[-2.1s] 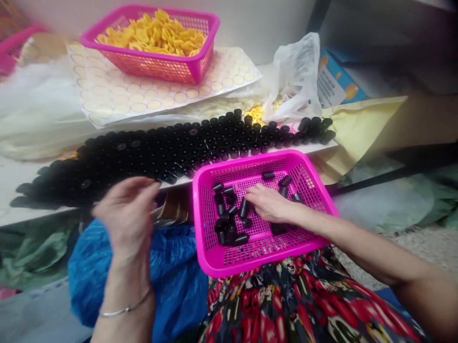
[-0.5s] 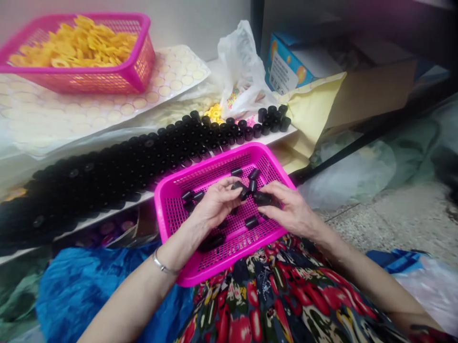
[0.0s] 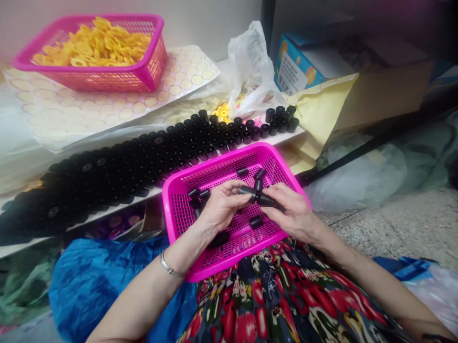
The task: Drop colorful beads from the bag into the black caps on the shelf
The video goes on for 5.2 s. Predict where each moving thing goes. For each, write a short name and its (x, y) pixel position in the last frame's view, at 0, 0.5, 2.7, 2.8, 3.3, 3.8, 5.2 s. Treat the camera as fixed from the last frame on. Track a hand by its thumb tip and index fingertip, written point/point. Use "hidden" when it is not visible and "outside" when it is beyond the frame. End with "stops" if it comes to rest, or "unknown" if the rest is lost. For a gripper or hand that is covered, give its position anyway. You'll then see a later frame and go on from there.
black plastic cap: (267, 200) (255, 208) hidden hidden hidden hidden hidden
small black plastic cylinder: (245, 191) (243, 204) hidden hidden hidden hidden hidden
black plastic cap: hidden hidden (240, 188) (243, 185) (274, 189) (284, 184) (284, 195)
small black plastic cylinder: hidden hidden hidden hidden hidden (259, 196) (260, 185)
left hand: (254, 198)/(249, 188) (250, 207)/(251, 200) (159, 201)/(156, 193) (184, 206)/(181, 200) (208, 211)/(213, 205) (269, 210)/(264, 191) (274, 187)/(264, 182)
right hand: (266, 208)/(258, 199) (246, 222)/(248, 193) (244, 191)/(239, 192) (244, 193)/(240, 188) (277, 194)/(273, 179) (289, 190)/(286, 177) (282, 206)/(290, 188)

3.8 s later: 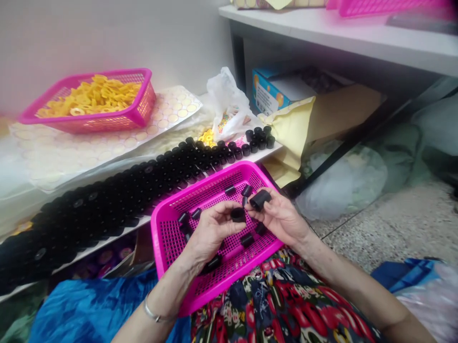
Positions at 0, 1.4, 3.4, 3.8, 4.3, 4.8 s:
black plastic cap: (260, 200) (261, 210) hidden hidden hidden hidden
small black plastic cylinder: (238, 214) (238, 203) hidden hidden hidden hidden
left hand: (248, 227)/(243, 209) (249, 204)/(244, 199) (11, 307)/outside (18, 296)/(5, 303) unknown
right hand: (263, 205)/(262, 193) (261, 221)/(265, 203) unknown

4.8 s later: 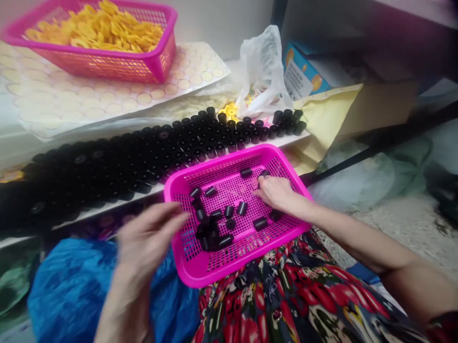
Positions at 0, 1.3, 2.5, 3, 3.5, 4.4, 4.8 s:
black plastic cap: (242, 208) (242, 208) (242, 208) (242, 208) (236, 216) (262, 200) (265, 204)
small black plastic cylinder: hidden hidden hidden hidden hidden (236, 206) (249, 212)
left hand: (181, 215)/(175, 207) (263, 195)/(257, 186) outside unknown
right hand: (257, 190)/(261, 189) (283, 199)/(282, 183) unknown

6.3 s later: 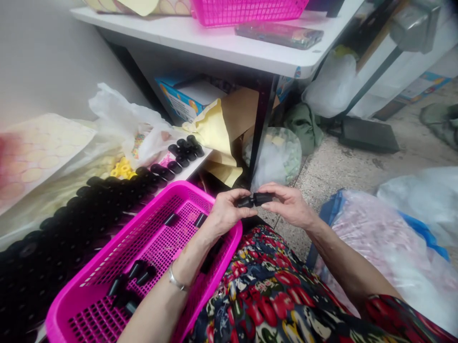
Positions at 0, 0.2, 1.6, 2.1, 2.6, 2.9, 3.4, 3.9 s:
black plastic cap: (171, 219) (171, 219) (171, 219) (171, 219) (168, 234) (165, 247) (153, 272) (159, 268)
small black plastic cylinder: hidden hidden hidden hidden hidden hidden (108, 293) (124, 285)
right hand: (264, 207)/(258, 194) (261, 211)/(254, 200) (201, 250)/(192, 243) (185, 256)/(179, 248) (169, 236)/(168, 235) (161, 259)/(157, 254) (147, 291)/(136, 286) (152, 285)/(143, 283)

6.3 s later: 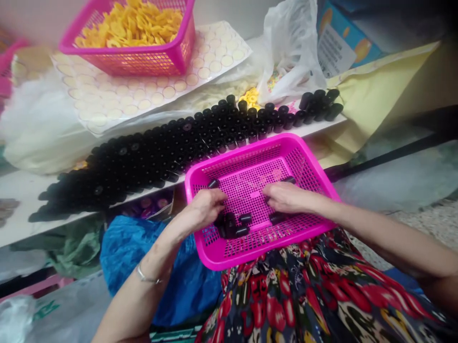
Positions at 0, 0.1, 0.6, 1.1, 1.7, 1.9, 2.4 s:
black plastic cap: hidden hidden hidden (281, 207) (278, 186) (278, 185) (287, 191)
small black plastic cylinder: hidden hidden hidden (230, 183) (265, 194) (266, 197) (264, 194)
left hand: (223, 208)/(229, 208) (222, 207)/(229, 208) (217, 184)/(215, 186) (236, 186)/(232, 179) (276, 205)/(266, 191) (278, 209)/(268, 191) (279, 206)/(275, 188)
right hand: (272, 201)/(271, 204) (274, 197)/(276, 200) (291, 179)/(288, 177) (294, 206)/(287, 208) (283, 197)/(276, 182) (280, 196)/(276, 182) (288, 196)/(274, 187)

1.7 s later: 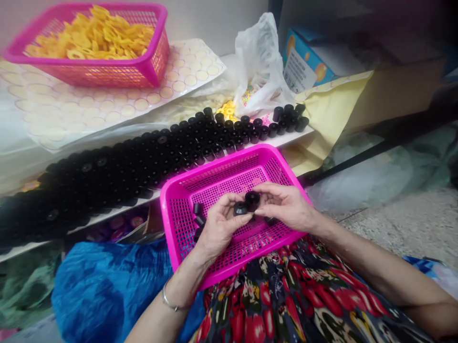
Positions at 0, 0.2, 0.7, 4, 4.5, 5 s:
black plastic cap: (252, 200) (252, 199) (261, 204) hidden hidden hidden
left hand: (251, 219)/(241, 204) (253, 223)/(243, 205) (254, 220)/(250, 201) outside unknown

